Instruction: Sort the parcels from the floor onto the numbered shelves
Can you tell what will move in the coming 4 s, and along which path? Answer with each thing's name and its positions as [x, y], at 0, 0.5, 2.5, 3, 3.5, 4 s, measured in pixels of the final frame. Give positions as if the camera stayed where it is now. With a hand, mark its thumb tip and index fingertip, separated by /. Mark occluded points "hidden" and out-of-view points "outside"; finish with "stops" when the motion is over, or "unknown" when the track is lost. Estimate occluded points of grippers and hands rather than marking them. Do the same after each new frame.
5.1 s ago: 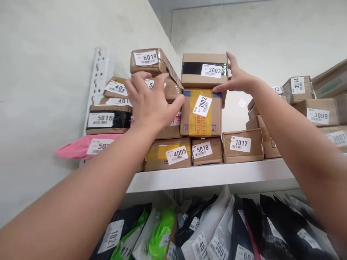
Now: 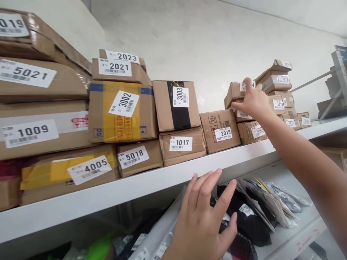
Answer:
long flat cardboard box, label 3014: [239, 92] [207, 19] [159, 42] stops
cardboard box, label 3009: [242, 113] [206, 65] [163, 67] stops
small cardboard box, label 3012: [277, 105] [277, 105] [277, 105] [291, 95] [225, 97] [224, 97]
small cardboard box, label 3011: [288, 121] [288, 121] [288, 121] [288, 121] [283, 122] [278, 122]
left hand: [227, 205]/[235, 185] [198, 225]/[207, 201] unknown
right hand: [230, 104]/[243, 78] [205, 43]/[228, 6] [283, 81]/[292, 68] [272, 106]/[267, 88] [223, 106]/[219, 87] [271, 122]/[270, 118]

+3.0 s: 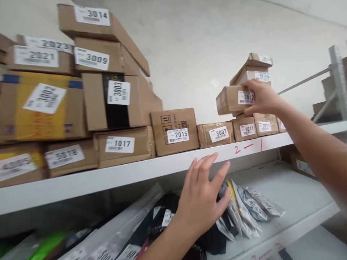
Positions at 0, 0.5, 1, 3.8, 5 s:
small cardboard box, label 3012: [236, 100] [171, 97] [176, 97] [179, 97] [147, 69]
taped cardboard box, label 3007: [216, 134] [216, 134] [220, 131] hidden [156, 98]
left hand: [221, 182]/[227, 165] [198, 210]/[209, 188] [229, 137]/[220, 123] unknown
right hand: [241, 109]/[237, 87] [180, 107]/[180, 84] [239, 127]/[242, 123] [164, 91]/[185, 85] [139, 52]/[169, 54]

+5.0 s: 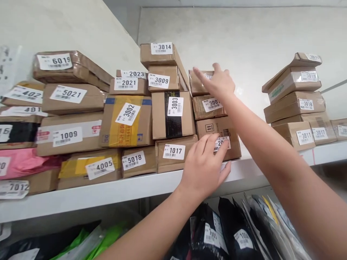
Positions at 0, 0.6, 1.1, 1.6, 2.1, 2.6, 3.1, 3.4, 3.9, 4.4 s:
small cardboard box, label 3012: [202, 82] [212, 79] [213, 81] [216, 79] [205, 81] stops
taped cardboard box, label 3007: [209, 106] [220, 103] [215, 104] stops
small cardboard box, label 3011: [297, 135] [281, 135] [269, 133] [251, 53] [199, 59] stops
stack of four boxes, labels 3015, 3019, 3018, 3017: [299, 100] [299, 100] [299, 100] [299, 100] [299, 100] [299, 100] [298, 99] [289, 99] [257, 102] [253, 103]
tiny cardboard box, label 3022: [340, 129] [340, 129] [340, 129] [340, 129] [340, 129] [340, 129] [342, 124] [329, 126] [293, 133] [288, 135]
left hand: [225, 158]/[227, 143] [231, 114]/[226, 95] [226, 85]/[208, 70] [227, 88]/[205, 69] [197, 168]/[207, 147] [217, 176]/[226, 160] [293, 143]/[285, 132] [295, 137]/[281, 122] [252, 136]/[241, 122] [241, 127]/[221, 110]
right hand: [193, 69]/[212, 68] [274, 136]/[289, 123] [266, 145]/[278, 121] [244, 63]/[268, 40] [185, 63]/[204, 50] [346, 35]/outside [338, 100]/[321, 116] [316, 107]/[310, 120] [279, 123]/[283, 128] [274, 127]/[281, 129]

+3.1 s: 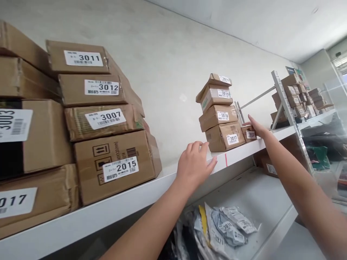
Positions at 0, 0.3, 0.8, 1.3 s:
stack of four boxes, labels 3015, 3019, 3018, 3017: [219, 114] [210, 115] [175, 119] [169, 121]
tiny cardboard box, label 3022: [249, 133] [242, 135] [213, 147] [207, 149]
left hand: [211, 156]/[208, 145] [211, 151]/[203, 137] [163, 159]/[152, 143] [154, 148]/[120, 131]
right hand: [246, 114]/[242, 126] [233, 121]/[234, 130] [202, 137]/[209, 140] [197, 142]/[207, 142]

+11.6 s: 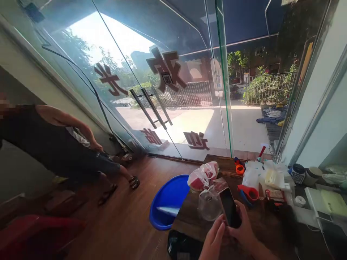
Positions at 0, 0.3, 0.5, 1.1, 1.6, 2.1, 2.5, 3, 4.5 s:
smartphone: [230, 207] [212, 219] [204, 230] [199, 243] [194, 240] [190, 240] [196, 244] stops
left hand: [223, 225]/[226, 217] [203, 237]/[209, 219] [192, 244]/[204, 224] [184, 248]/[200, 232] [177, 246]/[197, 229] [174, 245]/[195, 229] [183, 249]/[199, 233] [183, 245]/[198, 230] outside/[198, 233]
right hand: [227, 231]/[231, 205] [205, 242]/[216, 212] [196, 256]/[209, 219] [200, 236]/[199, 230] [193, 245]/[196, 228] [196, 224]/[195, 221] [198, 215]/[199, 212] [198, 214]/[200, 212] [196, 248]/[198, 235]

